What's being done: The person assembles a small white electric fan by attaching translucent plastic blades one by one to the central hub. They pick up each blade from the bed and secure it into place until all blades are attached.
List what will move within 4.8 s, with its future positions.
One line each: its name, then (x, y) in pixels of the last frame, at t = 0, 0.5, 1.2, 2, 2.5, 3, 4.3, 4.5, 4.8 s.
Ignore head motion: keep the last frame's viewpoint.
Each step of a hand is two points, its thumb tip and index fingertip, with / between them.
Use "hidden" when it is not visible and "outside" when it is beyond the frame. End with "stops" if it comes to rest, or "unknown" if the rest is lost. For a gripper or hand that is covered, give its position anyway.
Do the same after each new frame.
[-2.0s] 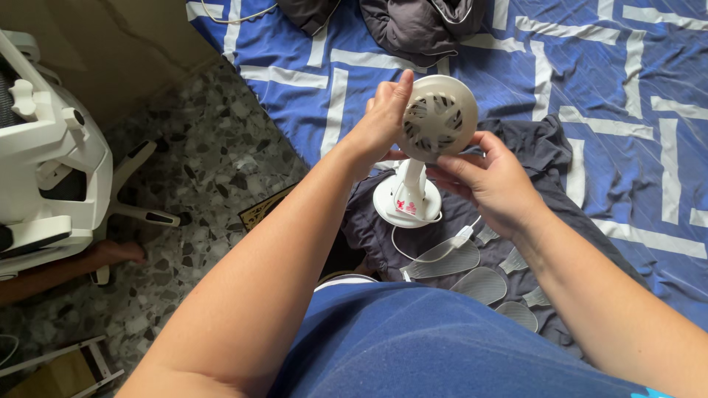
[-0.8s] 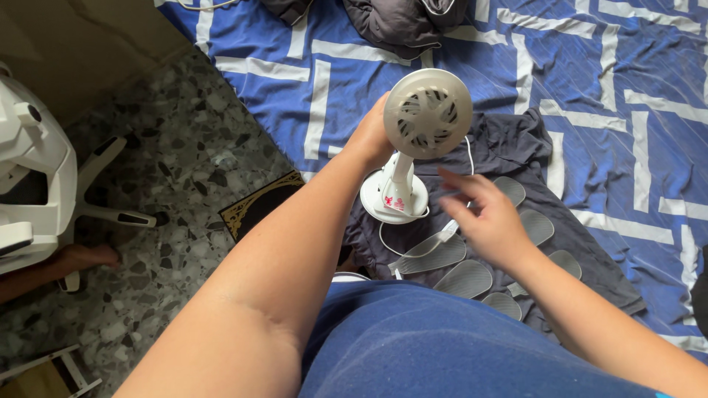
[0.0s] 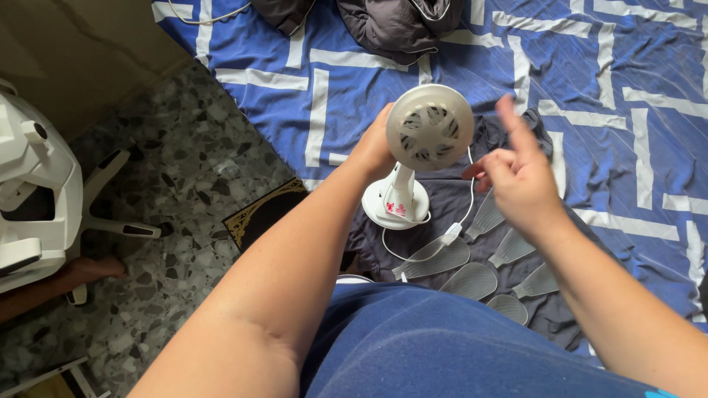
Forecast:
small white electric fan: (420, 150) (421, 150) (418, 147) (433, 148) (440, 146) (439, 122) (459, 126) (461, 126) (436, 156)
translucent plastic fan blade: (470, 282) (470, 282) (470, 282) (470, 282) (470, 282) (470, 282) (464, 252) (523, 212) (553, 137)
left hand: (417, 137)/(416, 110) (423, 132)/(430, 117) (418, 127)/(421, 112) (408, 87)/(421, 88) (438, 105)/(438, 99) (425, 69)/(426, 68) (447, 62)/(444, 57) (451, 78)/(451, 71) (441, 111)/(437, 102)
right hand: (488, 161)/(506, 102) (499, 166)/(524, 101) (433, 240)/(433, 231) (480, 140)/(471, 126) (482, 140)/(475, 128) (494, 210)/(488, 209) (468, 262)/(467, 266) (519, 226)/(513, 223) (561, 150)/(556, 146)

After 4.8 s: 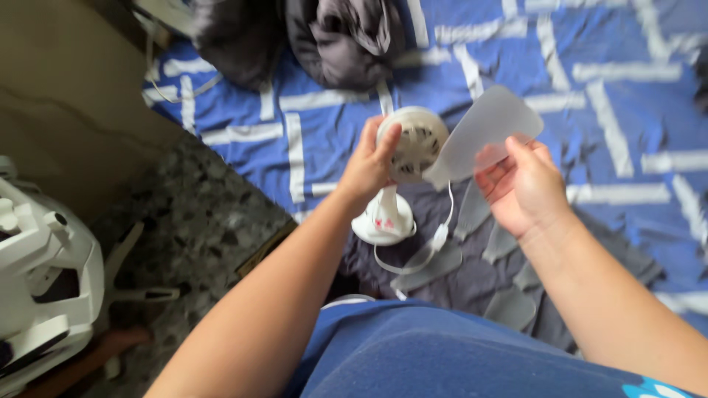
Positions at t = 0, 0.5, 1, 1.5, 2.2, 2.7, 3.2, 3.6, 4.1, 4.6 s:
small white electric fan: (404, 166) (392, 156) (419, 145) (423, 150) (428, 148) (427, 145) (427, 146) (425, 139) stops
translucent plastic fan blade: (487, 133) (486, 78) outside (521, 11) (482, 35) (486, 31) (481, 32) stops
left hand: (396, 127)/(397, 120) (382, 106)/(390, 108) (408, 100)/(410, 95) (418, 101)/(422, 96) (422, 101)/(426, 97) (418, 100)/(424, 94) (422, 103)/(427, 94) (415, 92)/(419, 85) stops
right hand: (515, 139)/(511, 136) (512, 89)/(530, 79) (574, 14)/(577, 9) (534, 13)/(540, 5) (522, 19)/(522, 13) (521, 17)/(523, 7) (517, 22)/(518, 16) (523, 15)/(522, 16) (513, 15)/(510, 12) (507, 17)/(509, 13)

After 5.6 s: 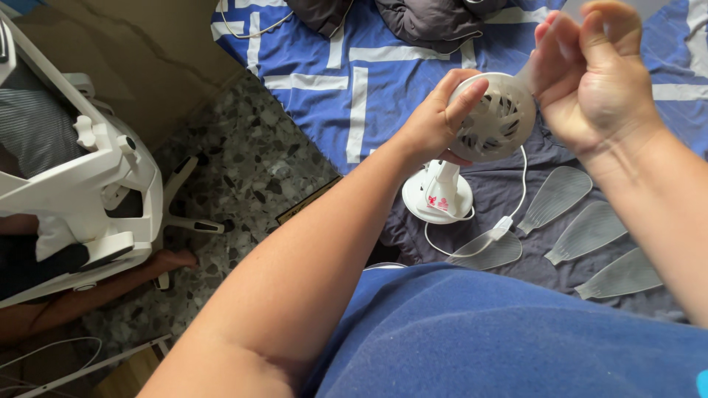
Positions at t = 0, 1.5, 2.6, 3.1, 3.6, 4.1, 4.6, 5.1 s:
small white electric fan: (476, 139) (468, 130) (458, 131) (474, 138) (490, 145) (476, 151) (482, 158) (473, 159)
translucent plastic fan blade: (592, 22) (612, 8) (626, 54) (623, 77) (620, 99) (617, 121) (693, 149) (616, 189)
translucent plastic fan blade: (488, 250) (488, 250) (488, 250) (488, 250) (519, 239) (626, 107) (568, 45) (610, 36)
left hand: (482, 82)/(485, 80) (489, 73)/(509, 67) (491, 76)/(508, 78) unknown
right hand: (597, 18)/(594, 25) (591, 163)/(567, 159) (563, 215)/(550, 211) (476, 257)/(470, 268) (489, 257)/(486, 259) (629, 160)/(635, 161) (600, 66)/(607, 64) (627, 66)/(629, 75)

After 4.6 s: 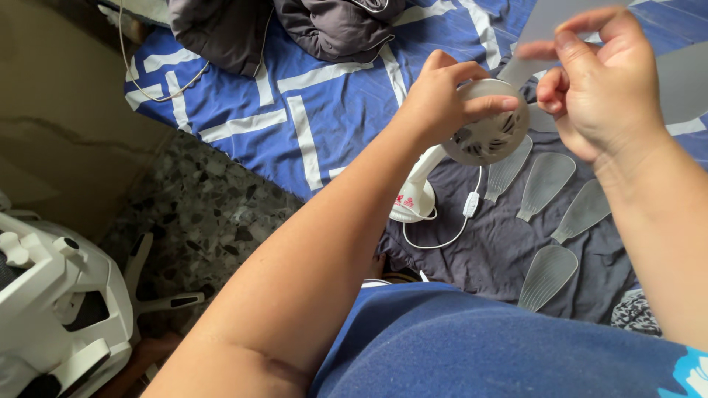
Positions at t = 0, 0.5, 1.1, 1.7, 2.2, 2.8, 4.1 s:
small white electric fan: (470, 142) (462, 145) (454, 126) (451, 127) (432, 128) (425, 126) (406, 115)
translucent plastic fan blade: (669, 88) (607, 142) (562, 174) (555, 182) (512, 195) (496, 195) (443, 194)
translucent plastic fan blade: (564, 22) (601, 5) (637, 25) (649, 32) (671, 42) (656, 43) (604, 90)
left hand: (511, 112)/(485, 78) (504, 125)/(496, 87) (501, 82)/(478, 54) (495, 88)/(477, 55) (453, 53)/(447, 63) (417, 32)/(433, 60) (428, 34)/(416, 47)
right hand: (567, 30)/(573, 26) (590, 24)/(596, 33) (575, 61)/(571, 59) (558, 81)/(555, 77) (508, 101)/(491, 105) (488, 101)/(471, 108) (627, 101)/(623, 96)

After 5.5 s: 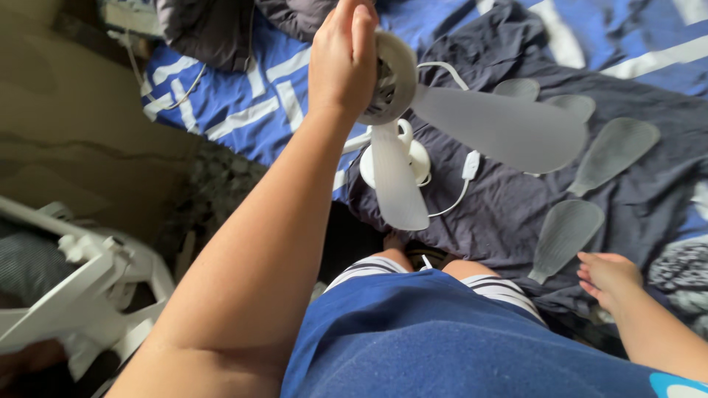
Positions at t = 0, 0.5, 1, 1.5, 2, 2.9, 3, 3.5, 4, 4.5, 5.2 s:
small white electric fan: (389, 102) (398, 99) (405, 109) (426, 122) (426, 104) (415, 88) (414, 88) (406, 91) (406, 90) (400, 92) (387, 84)
translucent plastic fan blade: (398, 182) (405, 180) (416, 195) (393, 203) (389, 178) (398, 181) (397, 180) (386, 180) (384, 180) (375, 176) (345, 149)
translucent plastic fan blade: (507, 129) (518, 133) (530, 131) (489, 194) (480, 182) (523, 139) (521, 140) (508, 143) (504, 146) (493, 153) (431, 167)
translucent plastic fan blade: (566, 237) (584, 195) outside outside outside outside outside outside outside outside (522, 49)
left hand: (362, 11)/(370, 20) (386, 20)/(379, 19) (399, 30)/(376, 52) (424, 46)/(421, 43) (435, 17)/(432, 12) (373, 2)/(397, 9) (372, 1)/(396, 9) (364, 3)/(390, 13) (367, 4)/(391, 16) (367, 10)/(390, 16) outside/(395, 0)
right hand: (580, 251)/(583, 253) (548, 224)/(554, 226) outside outside outside outside outside (527, 10)/(543, 3) (513, 16)/(533, 8) (499, 31)/(516, 18) (542, 87)/(543, 81)

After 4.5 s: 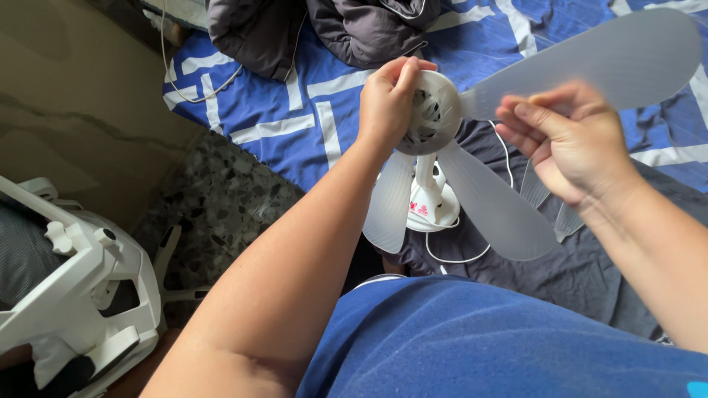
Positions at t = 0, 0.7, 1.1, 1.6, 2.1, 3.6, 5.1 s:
small white electric fan: (427, 135) (418, 126) (441, 126) (462, 119) (479, 112) (482, 120) (478, 103)
translucent plastic fan blade: (388, 205) (368, 175) (333, 128) (345, 99) (358, 92) (365, 70) (368, 97)
translucent plastic fan blade: (500, 206) (443, 207) (396, 198) (400, 188) (420, 183) (431, 163) (432, 177)
translucent plastic fan blade: (586, 66) (557, 132) (511, 198) (512, 196) (535, 191) (496, 198) (531, 178)
translucent plastic fan blade: (537, 186) (537, 186) (537, 186) (537, 186) (552, 127) (617, 25) (631, 78)
left hand: (415, 61)/(431, 70) (435, 54)/(441, 59) (475, 63)/(433, 60) (482, 61)/(464, 65) (498, 47)/(486, 55) (520, 82)/(486, 60) (479, 42)/(464, 33)
right hand: (526, 106)/(542, 99) (552, 159)/(554, 154) (514, 248)/(504, 239) (535, 219)/(530, 215) (516, 207)/(521, 196) (582, 55)/(612, 39) (562, 94)/(583, 88)

